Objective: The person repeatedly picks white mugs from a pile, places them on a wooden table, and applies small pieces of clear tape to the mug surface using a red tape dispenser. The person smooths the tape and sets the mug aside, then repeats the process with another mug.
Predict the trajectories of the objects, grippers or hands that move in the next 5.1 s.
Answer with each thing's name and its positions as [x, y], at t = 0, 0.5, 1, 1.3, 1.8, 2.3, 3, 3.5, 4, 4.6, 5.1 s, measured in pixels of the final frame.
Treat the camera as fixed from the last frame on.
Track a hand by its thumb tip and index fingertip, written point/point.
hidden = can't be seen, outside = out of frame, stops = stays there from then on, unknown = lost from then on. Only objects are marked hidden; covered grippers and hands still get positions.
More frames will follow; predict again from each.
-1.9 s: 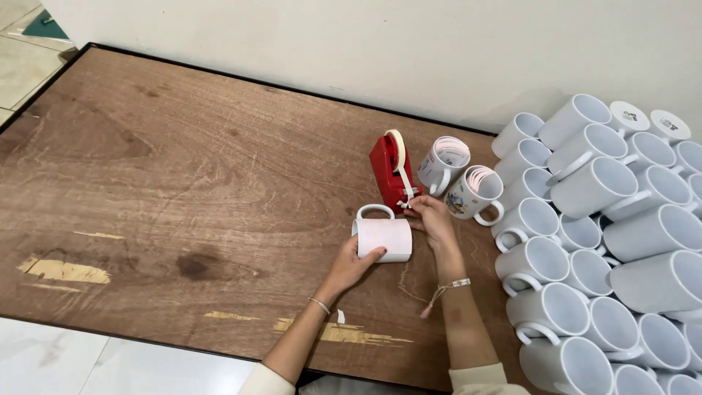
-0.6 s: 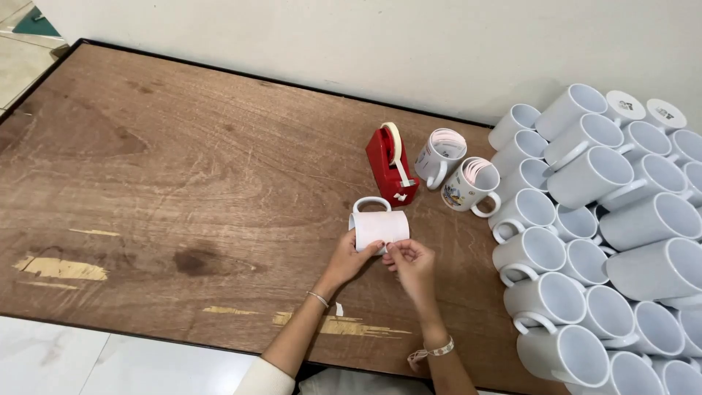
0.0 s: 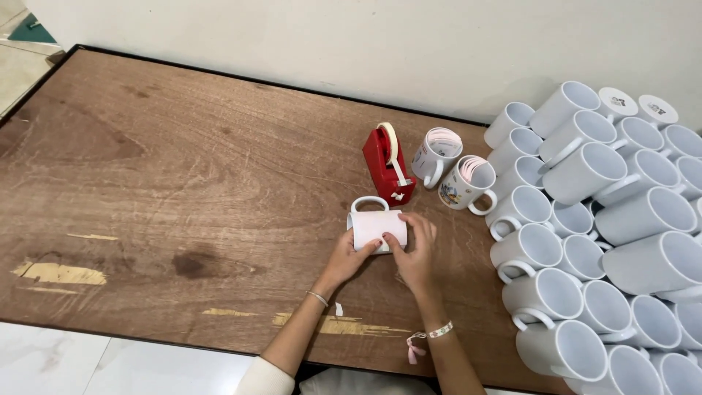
white mug: [376, 230] [378, 232] [378, 233] [377, 233] [377, 231] [377, 232] [378, 235] [376, 247] [337, 235] [295, 189] [397, 234]
pink transfer paper: [378, 227] [380, 230] [380, 231] [379, 231] [378, 230] [378, 231] [379, 233] [376, 247] hidden hidden hidden
left hand: [383, 239]/[375, 237] [384, 244]/[376, 241] [387, 244]/[378, 242] [386, 244]/[376, 241] [385, 243]/[374, 241] [387, 246]/[375, 243] [385, 248]/[376, 244] [379, 238]/[375, 241] [340, 260]/[343, 255] [328, 186]/[312, 203] [392, 248]/[384, 258]
right hand: [384, 232]/[401, 218] [381, 242]/[387, 220] [380, 256]/[386, 218] [381, 258]/[384, 213] [381, 252]/[403, 228] [380, 254]/[402, 230] [400, 252]/[412, 227] [393, 251]/[405, 225] [340, 270]/[365, 218] [306, 218]/[319, 205] [378, 277]/[379, 263]

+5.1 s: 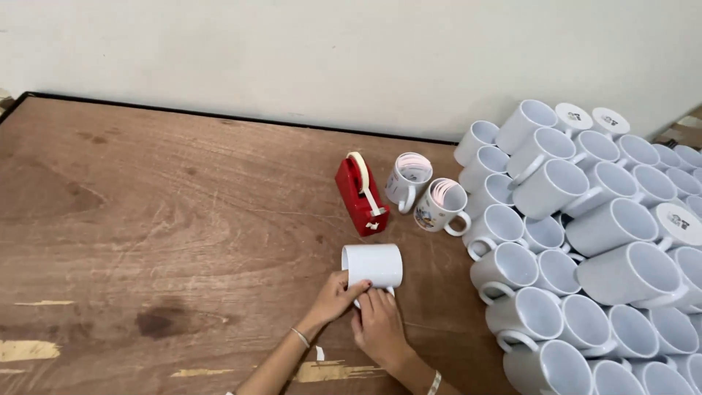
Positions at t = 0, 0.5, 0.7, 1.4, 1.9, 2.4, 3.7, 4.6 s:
white mug: [372, 266] [372, 275] [372, 272] [371, 268] [377, 274] [381, 280] [382, 273] [381, 273]
pink transfer paper: hidden [414, 167] [411, 162] [432, 164] [374, 266] [382, 274] [383, 267] [382, 268]
left hand: [368, 281]/[362, 291] [366, 290]/[365, 296] [366, 287]/[365, 293] [366, 278]/[366, 281] [363, 266]/[374, 276] [380, 283]/[351, 256] [385, 280]/[375, 255] [385, 281]/[375, 256]
right hand: [357, 314]/[356, 299] [423, 177]/[427, 162] [420, 172]/[422, 162] [434, 161]/[431, 159] [366, 290]/[367, 278] [391, 277]/[387, 256] [423, 261]/[422, 252] [417, 265]/[418, 255]

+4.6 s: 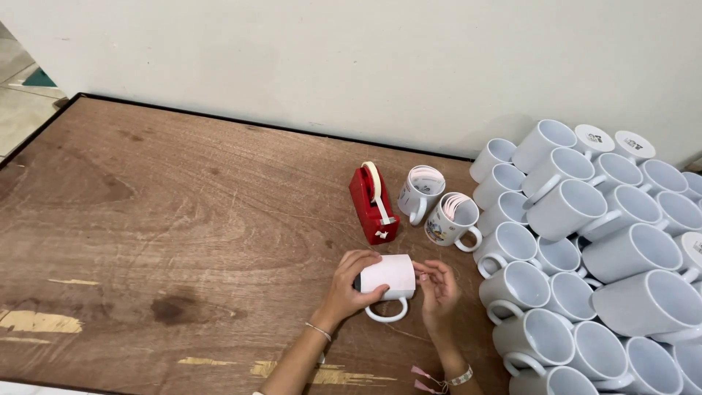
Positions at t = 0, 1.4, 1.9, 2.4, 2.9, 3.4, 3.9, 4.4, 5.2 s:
pink transfer paper: [387, 273] [387, 277] [388, 280] [387, 281] [383, 282] stops
piece of clear tape: hidden [394, 224] [430, 267] [424, 276] [384, 256] [386, 258] hidden hidden hidden
right hand: [422, 274]/[424, 264] [396, 230]/[394, 229] [431, 270]/[428, 266] [423, 281]/[421, 282] [387, 261]/[387, 256] [385, 265]/[392, 260] [388, 269]/[381, 260] [386, 260]/[388, 262] [392, 247]/[396, 264]

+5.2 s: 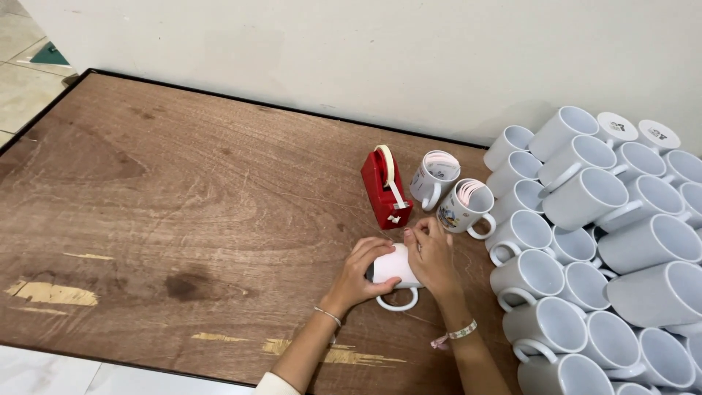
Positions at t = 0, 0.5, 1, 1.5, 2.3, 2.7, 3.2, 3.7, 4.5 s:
white mug: [395, 269] [395, 261] [397, 257] [396, 256] [396, 256] [394, 257] [395, 255] [375, 242] [372, 244]
pink transfer paper: [394, 264] [395, 254] [397, 249] [398, 249] [398, 249] [396, 249] [397, 248] [376, 236] [374, 236]
piece of clear tape: hidden hidden hidden hidden [400, 202] [402, 206] [402, 213] [402, 212] [409, 241]
left hand: [401, 279]/[394, 250] [398, 265]/[375, 238] [396, 260]/[390, 267] [397, 263]/[391, 267] [398, 262]/[390, 268] [398, 262]/[390, 267] [396, 261]/[390, 265] [375, 245]/[372, 251] [375, 244]/[370, 252]
right hand: [407, 230]/[410, 247] [409, 245]/[402, 236] [410, 241]/[405, 228] [424, 265]/[427, 255] [403, 199]/[402, 195] [405, 205]/[403, 207] [406, 213]/[403, 215] [404, 213]/[401, 213] [411, 244]/[411, 240]

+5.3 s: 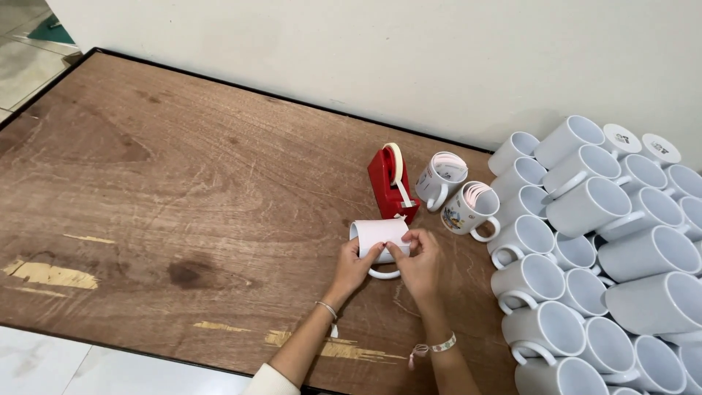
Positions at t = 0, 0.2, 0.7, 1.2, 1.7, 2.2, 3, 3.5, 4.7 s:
white mug: [380, 241] [381, 242] [382, 240] [382, 241] [382, 241] [382, 242] [388, 261] [379, 246] [283, 114]
pink transfer paper: [382, 236] [382, 235] [383, 236] [383, 236] [384, 237] [384, 237] [389, 260] [385, 241] hidden
left hand: [383, 244]/[378, 250] [384, 245]/[379, 252] [385, 244]/[381, 249] [385, 243]/[381, 249] [386, 245]/[382, 252] [387, 245]/[382, 252] [387, 249]/[376, 252] [388, 246]/[381, 246] [275, 139]/[271, 132]
right hand: [389, 245]/[405, 242] [388, 234]/[400, 214] [386, 239]/[390, 220] [384, 256]/[406, 221] [385, 258]/[409, 222] [391, 255]/[413, 226] [406, 241]/[414, 220] [415, 235]/[406, 223] [282, 142]/[282, 150]

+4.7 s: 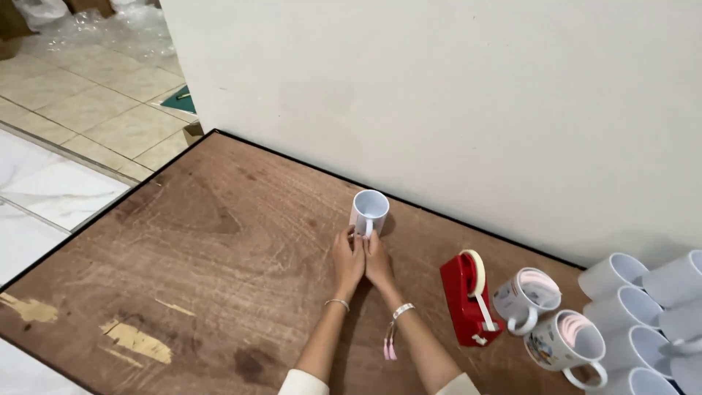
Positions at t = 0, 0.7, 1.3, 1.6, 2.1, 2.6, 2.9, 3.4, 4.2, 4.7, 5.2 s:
white mug: [370, 214] [382, 201] stops
pink transfer paper: hidden hidden hidden hidden hidden hidden hidden [589, 340] outside [645, 354] [681, 379]
left hand: [357, 236]/[353, 226] [398, 246]/[394, 232] outside outside outside outside outside outside outside stops
right hand: [364, 240]/[362, 246] [406, 275]/[416, 242] outside outside outside outside outside [585, 353]/[588, 349] outside [664, 369]/[679, 374] outside

